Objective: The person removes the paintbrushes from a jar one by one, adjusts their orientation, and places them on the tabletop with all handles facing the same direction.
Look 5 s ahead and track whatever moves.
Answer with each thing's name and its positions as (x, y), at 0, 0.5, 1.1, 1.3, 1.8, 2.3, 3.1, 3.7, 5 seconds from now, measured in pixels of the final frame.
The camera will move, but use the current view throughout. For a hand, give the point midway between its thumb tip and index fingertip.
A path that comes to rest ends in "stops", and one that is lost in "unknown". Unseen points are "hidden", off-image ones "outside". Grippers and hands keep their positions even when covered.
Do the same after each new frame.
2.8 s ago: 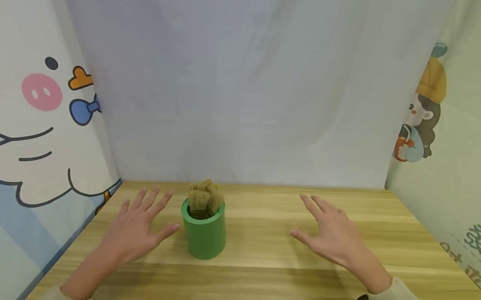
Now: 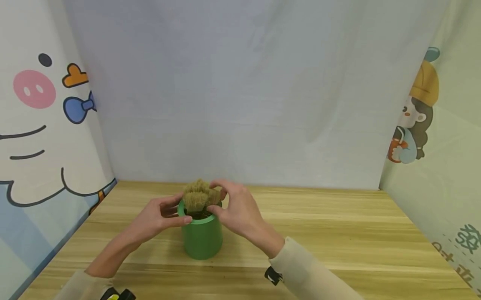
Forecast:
yellow-handled paintbrush: (214, 201) (208, 203) (205, 198) (206, 196) (203, 195) (217, 168) (253, 207) (247, 232) (244, 238)
right hand: (207, 195) (206, 195) (207, 184) (206, 181) (209, 169) (225, 141) (256, 166) (249, 194) (244, 205)

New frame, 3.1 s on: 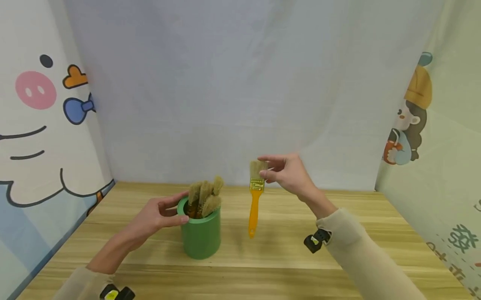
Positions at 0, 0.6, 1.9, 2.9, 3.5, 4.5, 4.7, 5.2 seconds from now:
yellow-handled paintbrush: (256, 194) (248, 224) (244, 234) (244, 243) stops
right hand: (254, 166) (248, 195) (243, 206) (243, 204) (231, 202) (200, 200) (196, 199) (189, 195)

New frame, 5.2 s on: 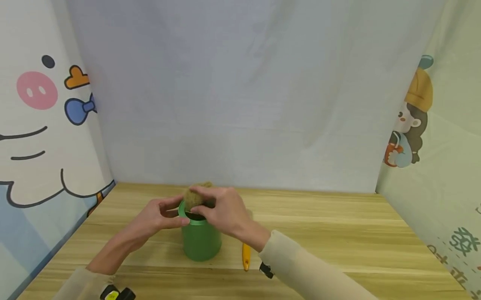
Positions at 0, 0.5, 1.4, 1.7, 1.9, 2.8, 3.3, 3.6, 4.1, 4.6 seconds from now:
yellow-handled paintbrush: (195, 202) (197, 205) (211, 200) (217, 190) (224, 180) (257, 203) (268, 225) (268, 232) stops
right hand: (190, 196) (194, 198) (206, 176) (211, 161) (218, 148) (252, 172) (262, 195) (264, 201) (263, 206) (262, 207)

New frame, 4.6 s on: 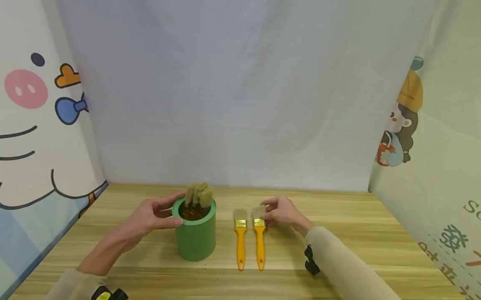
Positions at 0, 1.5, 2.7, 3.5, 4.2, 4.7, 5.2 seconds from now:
narrow yellow-handled paintbrush: hidden hidden hidden (197, 203) (197, 202) (199, 199) (208, 194)
right hand: (257, 207) (258, 208) (211, 196) (195, 200) (197, 198) (200, 193) (207, 174)

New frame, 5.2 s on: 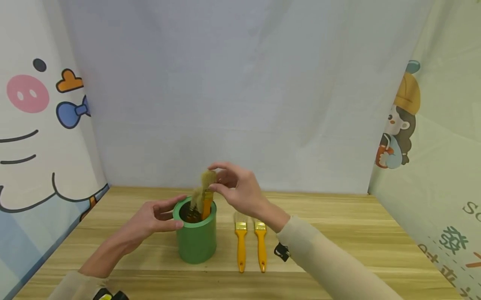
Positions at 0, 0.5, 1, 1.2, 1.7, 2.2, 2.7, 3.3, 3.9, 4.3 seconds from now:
narrow yellow-handled paintbrush: (207, 197) (210, 188) (221, 178) (230, 181) (253, 203) (274, 219) (282, 233) (281, 239) stops
right hand: (207, 177) (211, 164) (222, 151) (231, 153) (250, 172) (268, 189) (275, 202) (273, 209) (272, 213) (272, 213)

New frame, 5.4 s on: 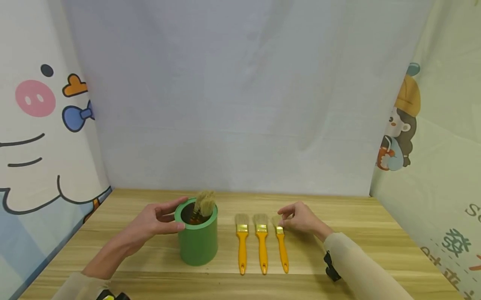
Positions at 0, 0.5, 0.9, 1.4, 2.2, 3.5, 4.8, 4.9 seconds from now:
narrow yellow-handled paintbrush: hidden hidden hidden hidden (205, 206) (209, 203) (212, 191) (215, 186)
right hand: (273, 215) (274, 210) (255, 213) (227, 211) (207, 205) (208, 195) (217, 166) (220, 161)

